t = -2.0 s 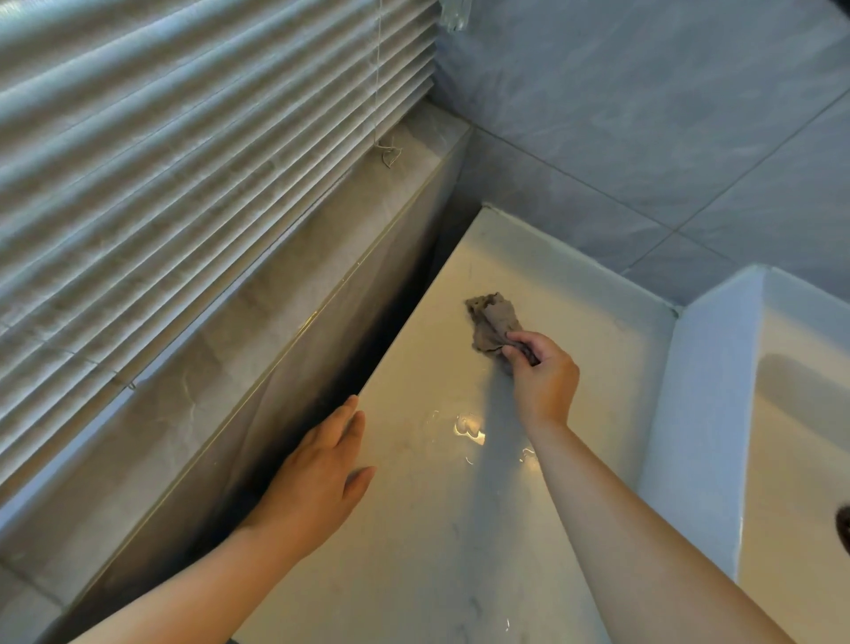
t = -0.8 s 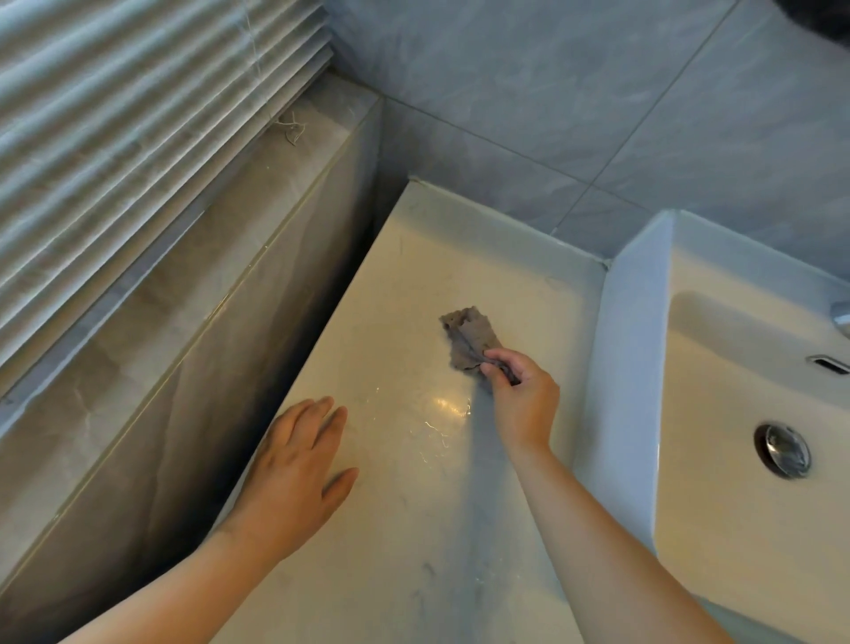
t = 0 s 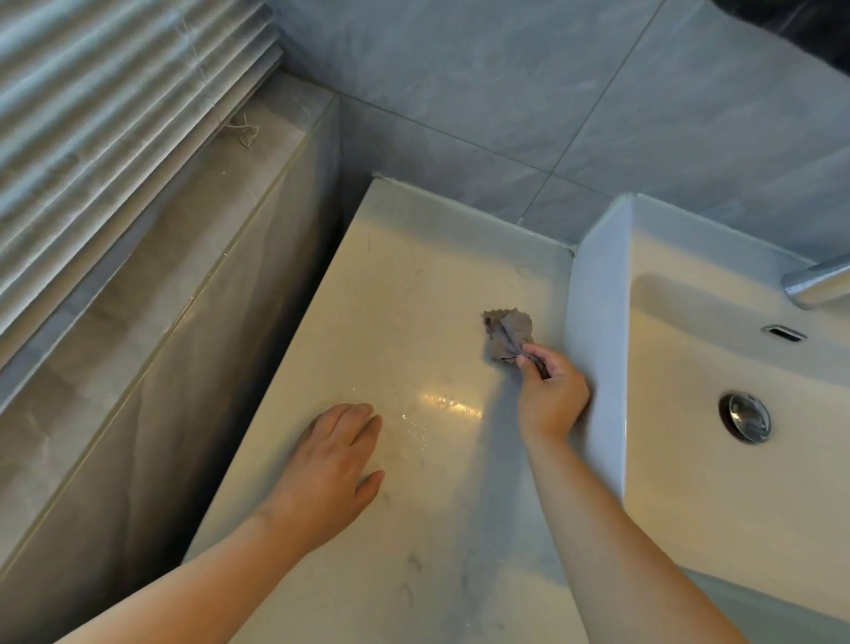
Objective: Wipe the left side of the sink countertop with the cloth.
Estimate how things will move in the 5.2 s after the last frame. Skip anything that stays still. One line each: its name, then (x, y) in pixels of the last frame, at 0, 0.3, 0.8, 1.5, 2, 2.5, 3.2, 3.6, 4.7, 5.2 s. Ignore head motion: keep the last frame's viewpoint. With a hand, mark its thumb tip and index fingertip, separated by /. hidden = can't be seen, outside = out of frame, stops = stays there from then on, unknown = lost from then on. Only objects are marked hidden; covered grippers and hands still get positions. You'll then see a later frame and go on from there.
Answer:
gray cleaning cloth: (509, 336) (501, 345) (485, 386) (525, 386) (475, 430) (533, 440) (432, 460) (498, 390) (429, 358) (327, 435)
left hand: (381, 469)/(370, 430) (374, 470)/(369, 429) (372, 468)/(367, 429) (370, 467)/(367, 427) (368, 471)/(368, 427) (365, 475)/(364, 427) (335, 506)/(323, 462) (305, 541)/(290, 481) (289, 538)/(290, 480) (241, 546)/(241, 488)
right hand: (524, 359)/(524, 347) (513, 373)/(513, 360) (506, 415)/(506, 401) (532, 417)/(542, 401) (495, 467)/(499, 448) (530, 475)/(543, 460) (449, 496)/(452, 476) (511, 419)/(514, 401) (447, 378)/(448, 360) (350, 467)/(341, 448)

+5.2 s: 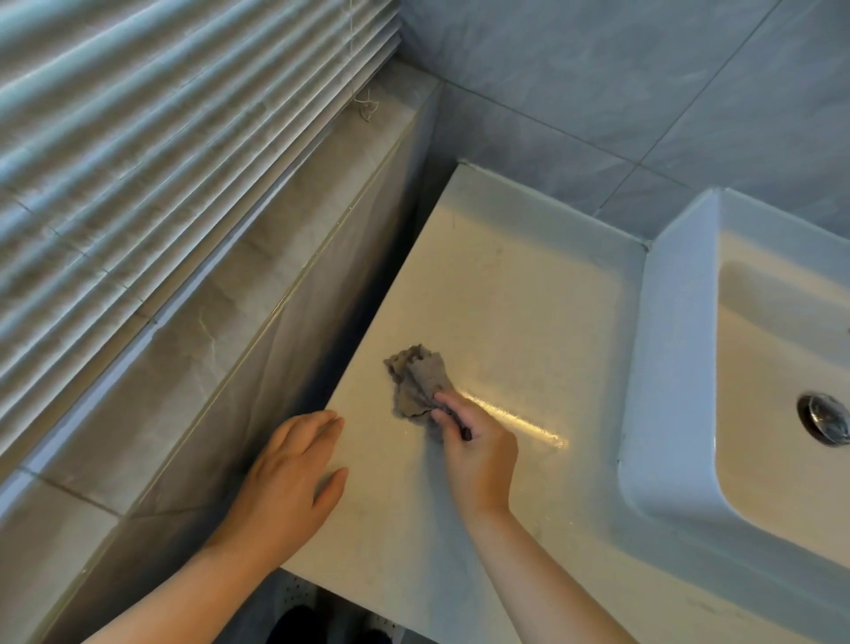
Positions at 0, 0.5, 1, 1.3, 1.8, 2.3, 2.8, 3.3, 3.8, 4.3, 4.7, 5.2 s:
gray cleaning cloth: (420, 382) (462, 303) (367, 383) (388, 308) (339, 369) (425, 369) (427, 414) (513, 396) (474, 435) (572, 436) (551, 443) (610, 519)
left hand: (345, 467)/(338, 422) (344, 478)/(337, 423) (321, 483)/(307, 426) (309, 490)/(297, 435) (295, 507)/(289, 452) (309, 536)/(302, 476) (353, 550)/(338, 491) (360, 550)/(338, 497) (363, 551)/(335, 497) (395, 568)/(374, 504) (415, 580)/(392, 512) (410, 593)/(390, 513)
right hand: (438, 415)/(434, 395) (475, 325)/(477, 308) (393, 408)/(384, 389) (410, 323)/(406, 308) (359, 394)/(347, 376) (451, 393)/(450, 377) (448, 440)/(441, 423) (538, 415)/(541, 400) (495, 465)/(490, 449) (592, 465)/(593, 446) (559, 478)/(561, 458) (629, 556)/(637, 538)

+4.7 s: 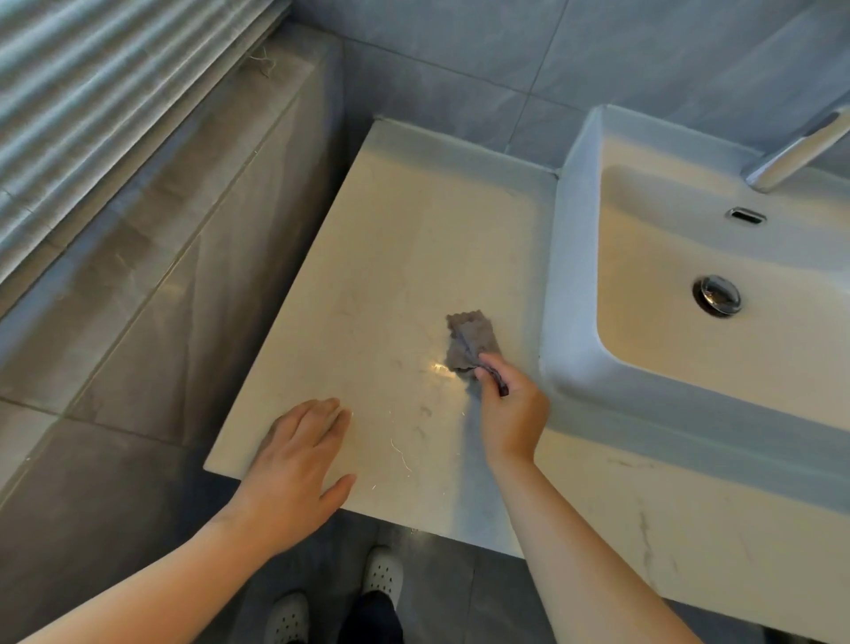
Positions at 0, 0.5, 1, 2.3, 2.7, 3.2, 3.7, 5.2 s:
gray cleaning cloth: (471, 344) (518, 389) (479, 405) (439, 452) (493, 370) (344, 452) (474, 343) (432, 323)
left hand: (355, 468)/(336, 424) (352, 480)/(334, 426) (354, 478)/(338, 421) (291, 487)/(281, 425) (294, 486)/(285, 417) (292, 483)/(285, 428) (294, 478)/(286, 415) (248, 507)/(231, 436)
right hand: (482, 372)/(481, 355) (537, 416)/(540, 398) (484, 437)/(488, 417) (455, 481)/(458, 462) (498, 391)/(503, 375) (366, 474)/(360, 458) (498, 346)/(496, 333) (440, 345)/(438, 343)

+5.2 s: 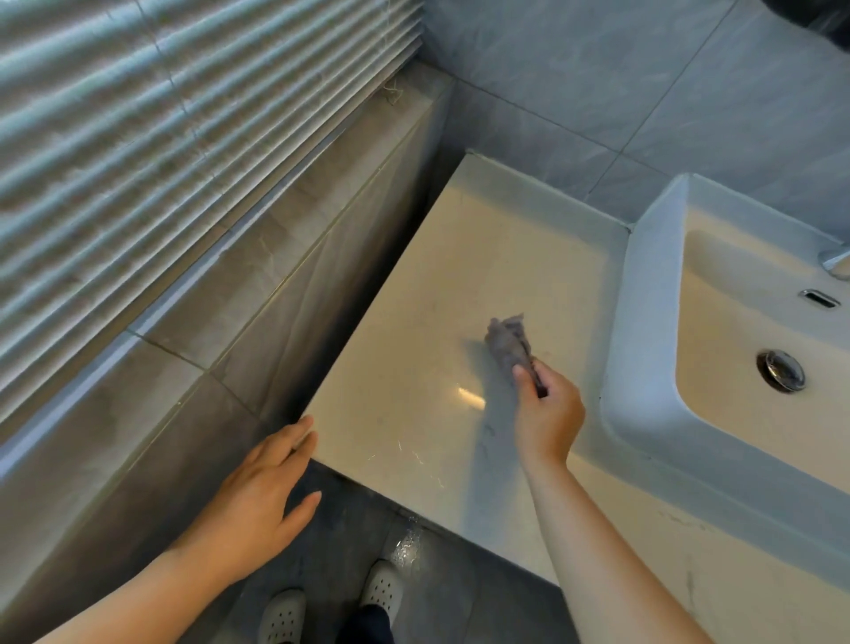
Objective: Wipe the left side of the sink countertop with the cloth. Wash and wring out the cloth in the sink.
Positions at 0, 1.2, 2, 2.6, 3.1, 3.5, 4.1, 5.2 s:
gray cleaning cloth: (511, 348) (408, 323) (284, 482) (539, 385) (532, 377) (410, 404) (320, 522) outside
left hand: (327, 487)/(320, 418) (256, 519)/(246, 474) (228, 546)/(216, 500) (367, 499)/(358, 435) (367, 486)/(363, 427) (300, 497)/(295, 436) (224, 583)/(225, 515) outside
right hand: (517, 369)/(514, 367) (418, 337)/(423, 321) (304, 490)/(291, 477) (551, 398)/(567, 379) (526, 403)/(541, 385) (411, 436)/(420, 410) (339, 535)/(339, 495) outside

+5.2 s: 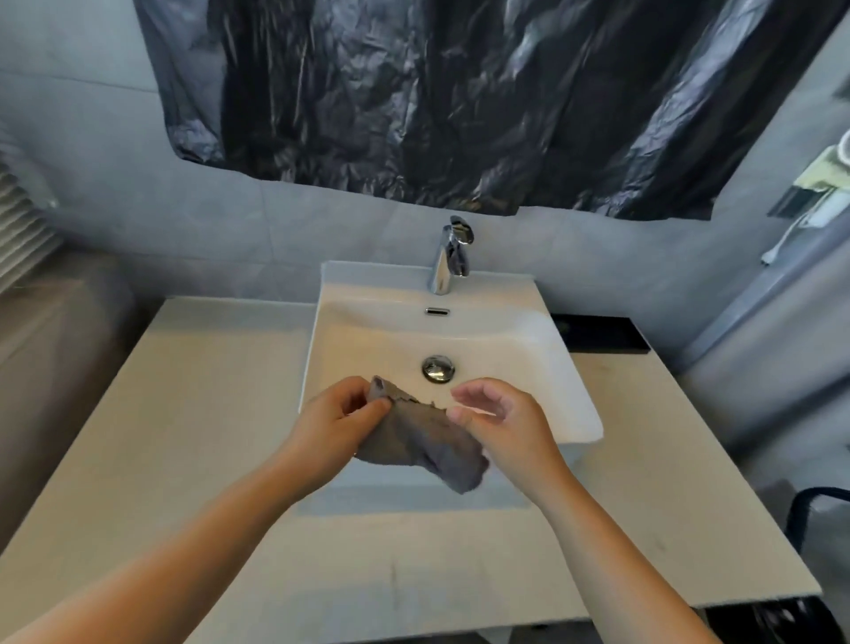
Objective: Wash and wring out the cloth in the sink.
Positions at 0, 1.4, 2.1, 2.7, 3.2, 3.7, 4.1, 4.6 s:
gray cleaning cloth: (422, 436) (430, 318) (450, 324) (445, 324) (453, 313) (484, 313) (488, 310) (469, 338)
left hand: (385, 399)/(377, 418) (416, 293)/(413, 310) (444, 303)/(442, 314) (440, 304)/(436, 314) (442, 316)/(433, 311) (468, 317)/(453, 322) (482, 305)/(487, 302) (444, 351)/(425, 366)
right hand: (448, 411)/(450, 398) (462, 241)/(468, 241) (477, 315)/(469, 319) (467, 296)/(463, 298) (477, 278)/(478, 286) (505, 256)/(498, 270) (492, 258)/(492, 272) (495, 280)/(490, 286)

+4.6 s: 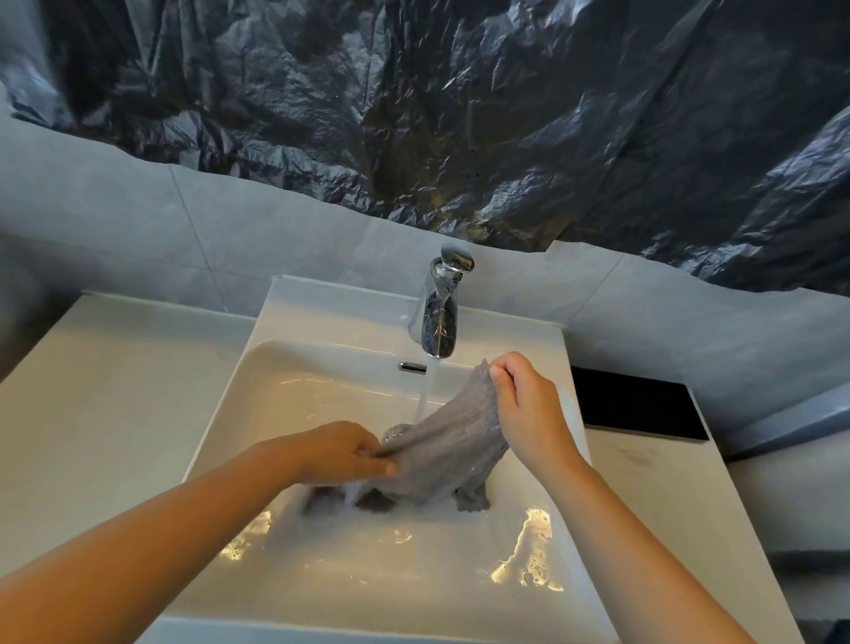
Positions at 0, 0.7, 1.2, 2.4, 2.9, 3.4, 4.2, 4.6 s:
gray cleaning cloth: (438, 451) (423, 447) (411, 439) (413, 429) (408, 418) (403, 424) (408, 440) (397, 419)
left hand: (398, 463)/(369, 476) (417, 401)/(395, 452) (417, 376)/(434, 406) (415, 363)/(440, 414) (386, 378)/(389, 390) (391, 373)/(412, 388) (400, 376)/(415, 416) (384, 360)/(400, 381)
right hand: (494, 366)/(484, 372) (476, 375)/(462, 386) (440, 365)/(425, 386) (438, 362)/(435, 385) (457, 378)/(439, 395) (436, 376)/(430, 392) (424, 386)/(415, 409) (428, 392)/(400, 402)

